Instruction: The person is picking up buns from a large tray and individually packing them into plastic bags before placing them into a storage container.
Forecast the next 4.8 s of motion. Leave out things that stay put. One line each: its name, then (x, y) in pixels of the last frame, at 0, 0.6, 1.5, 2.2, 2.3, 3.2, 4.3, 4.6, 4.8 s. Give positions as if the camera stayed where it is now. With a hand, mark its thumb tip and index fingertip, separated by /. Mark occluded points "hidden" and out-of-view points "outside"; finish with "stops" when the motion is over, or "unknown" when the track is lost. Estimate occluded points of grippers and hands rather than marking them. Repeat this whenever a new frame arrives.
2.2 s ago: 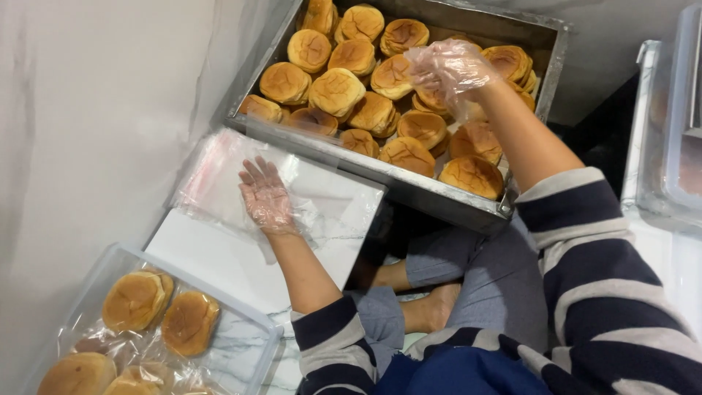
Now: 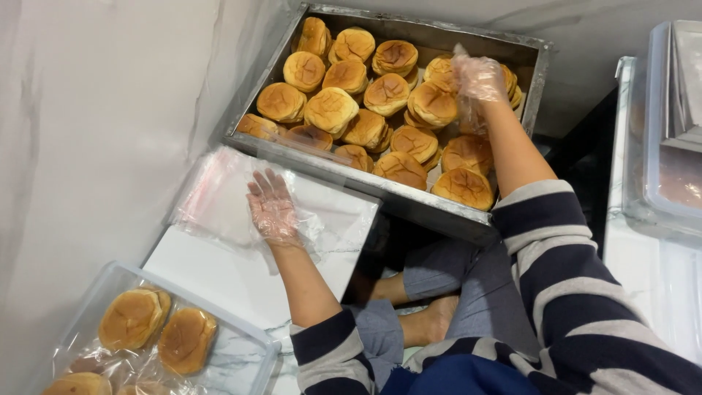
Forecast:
golden bun: (433, 103) (428, 105) (346, 125) (337, 142) (337, 143) (327, 164) (286, 167) stops
clear plastic bag: (302, 214) (307, 198) (313, 187) (315, 190) (314, 191) (316, 197) (292, 164) stops
left hand: (246, 196)/(249, 187) (258, 191)/(264, 183) (263, 184)/(272, 172) (274, 178)/(289, 168) (279, 179)/(290, 169) (278, 177)/(296, 169) (268, 181)/(278, 169) stops
right hand: (463, 60)/(454, 64) (447, 81)/(440, 90) (364, 99)/(368, 93) (358, 125)/(358, 125) (362, 120)/(358, 122) (348, 144)/(348, 138) (336, 131)/(338, 135) (322, 154)/(331, 152) (327, 154)/(330, 151)

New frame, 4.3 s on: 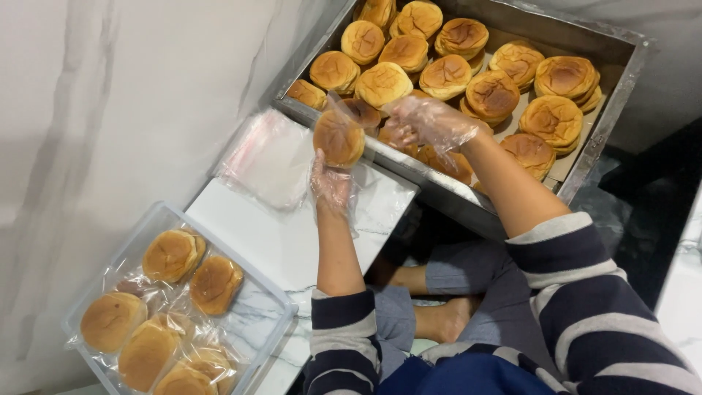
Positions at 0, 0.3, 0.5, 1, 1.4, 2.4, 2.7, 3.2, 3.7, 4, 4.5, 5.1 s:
golden bun: (339, 137) (337, 136) (343, 133) (363, 140) (359, 157) (346, 168) (342, 169) (348, 162) (351, 166) (352, 167) (345, 168) (332, 172)
clear plastic bag: (341, 137) (341, 134) (345, 132) (363, 138) (359, 151) (343, 163) (340, 163) (345, 157) (347, 161) (348, 164) (341, 166) (331, 172)
left hand: (315, 149)/(327, 140) (315, 150)/(323, 141) (319, 150)/(326, 140) (325, 147)/(334, 143) (321, 148)/(322, 146) (305, 158)/(306, 157) (304, 158)/(307, 156) (304, 158)/(307, 156) (303, 161)/(296, 165) (317, 167)/(307, 162) (308, 165)/(308, 158) (299, 173)/(302, 176)
right hand: (395, 108)/(396, 112) (376, 130)/(385, 129) (381, 131)/(384, 128) (395, 117)/(397, 115) (390, 127)/(391, 121) (380, 139)/(374, 127) (379, 137)/(374, 132) (378, 124)/(377, 118) (384, 127)/(372, 118) (377, 130)/(367, 120) (372, 133)/(365, 132) (357, 133)/(355, 137)

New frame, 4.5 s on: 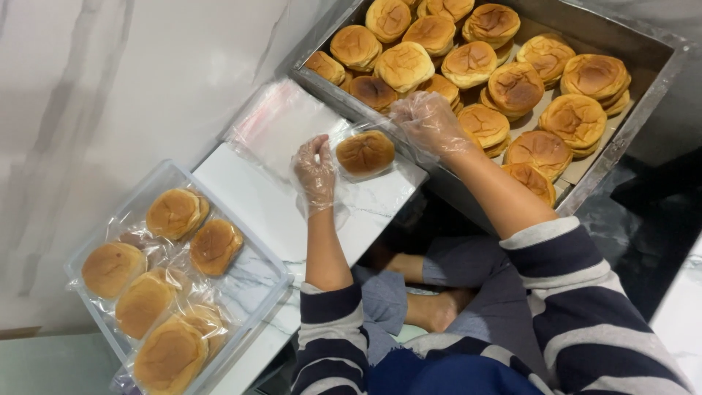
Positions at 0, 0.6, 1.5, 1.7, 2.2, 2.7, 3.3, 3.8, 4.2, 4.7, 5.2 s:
golden bun: (365, 153) (354, 153) (242, 218) (214, 222) (169, 246) (166, 246) (164, 257) (171, 254) (211, 236) stops
clear plastic bag: (362, 149) (353, 153) (245, 215) (217, 219) (170, 243) (166, 245) (164, 255) (172, 253) (211, 236) stops
left hand: (326, 145)/(328, 138) (317, 152)/(320, 155) (99, 333)/(105, 321) outside/(56, 381) outside outside outside outside (224, 234)/(201, 212) (260, 210)/(242, 189) (277, 208)/(263, 186)
right hand: (397, 119)/(389, 118) (382, 117)/(379, 121) (255, 168)/(258, 172) (221, 176)/(224, 178) (153, 189)/(162, 192) (154, 208)/(158, 206) (160, 251)/(162, 227) (206, 253)/(183, 237) (237, 177)/(234, 167) (326, 118)/(325, 117) (410, 83)/(414, 83)

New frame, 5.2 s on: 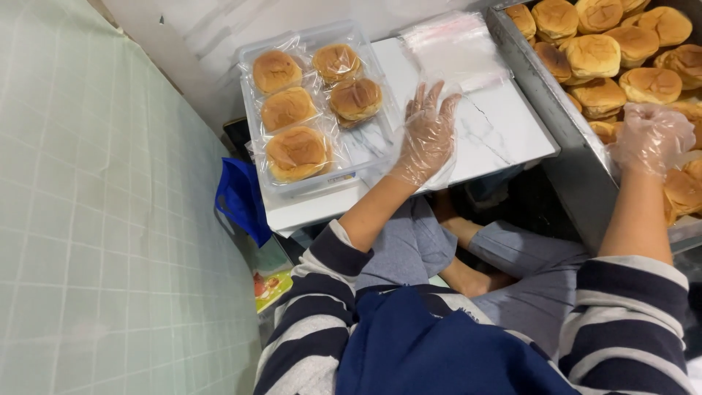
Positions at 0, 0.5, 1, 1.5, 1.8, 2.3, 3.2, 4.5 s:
left hand: (447, 124)/(456, 96) (501, 136)/(511, 116) (559, 150)/(577, 139) (477, 72)/(473, 60) (463, 51)/(439, 47) (464, 62)/(435, 55) (475, 57)/(464, 53) (475, 43)/(464, 36)
right hand: (637, 110)/(639, 114) (644, 120)/(653, 131) (665, 134)/(669, 144) (679, 127)/(677, 134) (665, 125)/(664, 129) (658, 124)/(657, 128) (662, 122)/(663, 128) (655, 121)/(653, 121)

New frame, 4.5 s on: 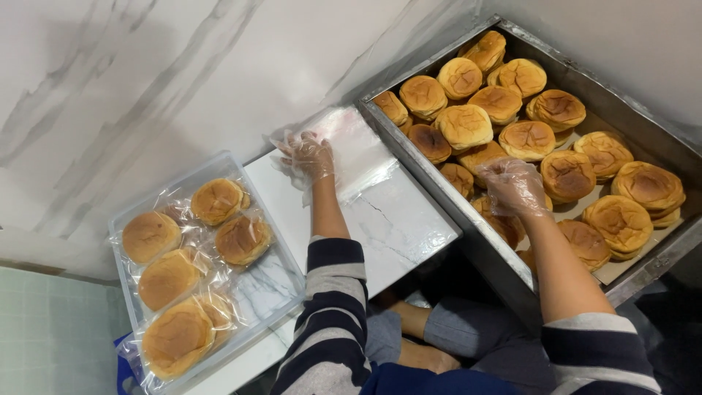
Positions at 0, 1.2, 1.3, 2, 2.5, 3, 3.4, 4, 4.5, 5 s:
clear plastic bag: (342, 151) (483, 145) (489, 150) (470, 147) (453, 177) (450, 175) (452, 176) (455, 167) (448, 174) (435, 193)
left hand: (325, 141)/(313, 139) (510, 122)/(508, 125) (523, 125)/(521, 125) (382, 137)/(392, 128) (411, 166)/(428, 151) (407, 165)/(419, 149) (410, 169)/(424, 151) (409, 169)/(425, 152) (401, 167)/(420, 149) (394, 164)/(410, 144)
right hand: (480, 175)/(480, 172) (497, 161)/(519, 139) (504, 158)/(515, 146) (513, 156)/(521, 156) (492, 171)/(494, 170) (483, 179)/(486, 173) (481, 177)/(486, 172) (502, 162)/(495, 166) (489, 176)/(482, 173) (489, 165)/(461, 180)

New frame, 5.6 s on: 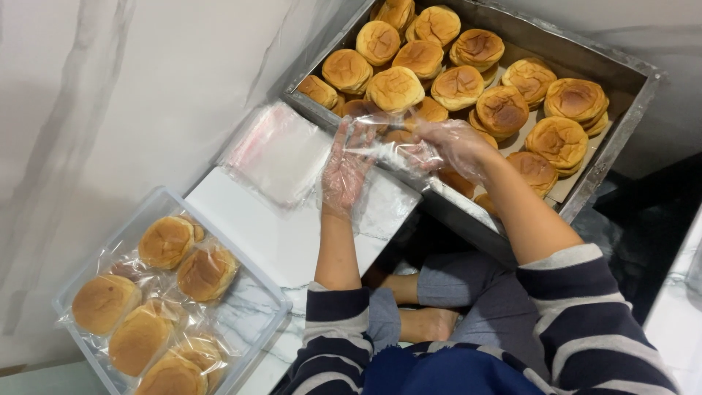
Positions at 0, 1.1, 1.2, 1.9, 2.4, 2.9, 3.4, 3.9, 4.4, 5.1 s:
right hand: (422, 131)/(421, 129) (436, 146)/(420, 140) (431, 148)/(420, 143) (411, 139)/(426, 142) (417, 147)/(419, 136) (425, 138)/(422, 133) (418, 133)/(416, 136) (413, 144)/(416, 138) (433, 117)/(405, 127) (431, 120)/(395, 133)

